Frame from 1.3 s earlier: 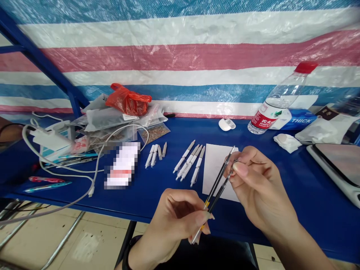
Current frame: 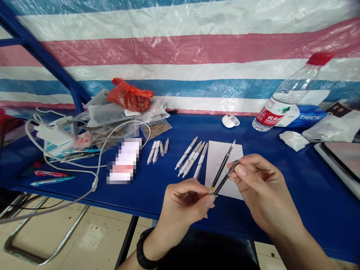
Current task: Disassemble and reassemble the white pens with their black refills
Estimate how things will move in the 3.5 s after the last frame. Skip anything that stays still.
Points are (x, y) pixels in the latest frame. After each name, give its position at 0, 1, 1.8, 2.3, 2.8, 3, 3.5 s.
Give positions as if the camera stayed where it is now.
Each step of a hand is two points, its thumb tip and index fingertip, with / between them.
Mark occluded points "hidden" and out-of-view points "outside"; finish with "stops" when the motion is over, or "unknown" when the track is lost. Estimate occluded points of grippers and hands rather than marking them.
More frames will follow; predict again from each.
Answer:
black refill with yellow band: (220, 171) (228, 185) (234, 207) (235, 203) (234, 199) (231, 189) (232, 178)
black pen refill: (221, 184) (233, 198) (244, 220) (238, 216) (235, 211) (233, 202) (233, 188)
small metal pen spring: (235, 165) (253, 177) (273, 201) (282, 171) (254, 177) (245, 168) (247, 154)
left hand: (215, 197)/(213, 200) (220, 219)/(222, 213) (232, 240)/(228, 234) (230, 232)/(220, 238) (227, 226)/(222, 229) (225, 216)/(222, 218) (222, 204)/(218, 205)
right hand: (232, 166)/(236, 166) (254, 177)/(253, 165) (266, 201)/(269, 188) (278, 168)/(280, 162) (247, 178)/(246, 169) (249, 184)/(236, 158) (217, 188)/(217, 205)

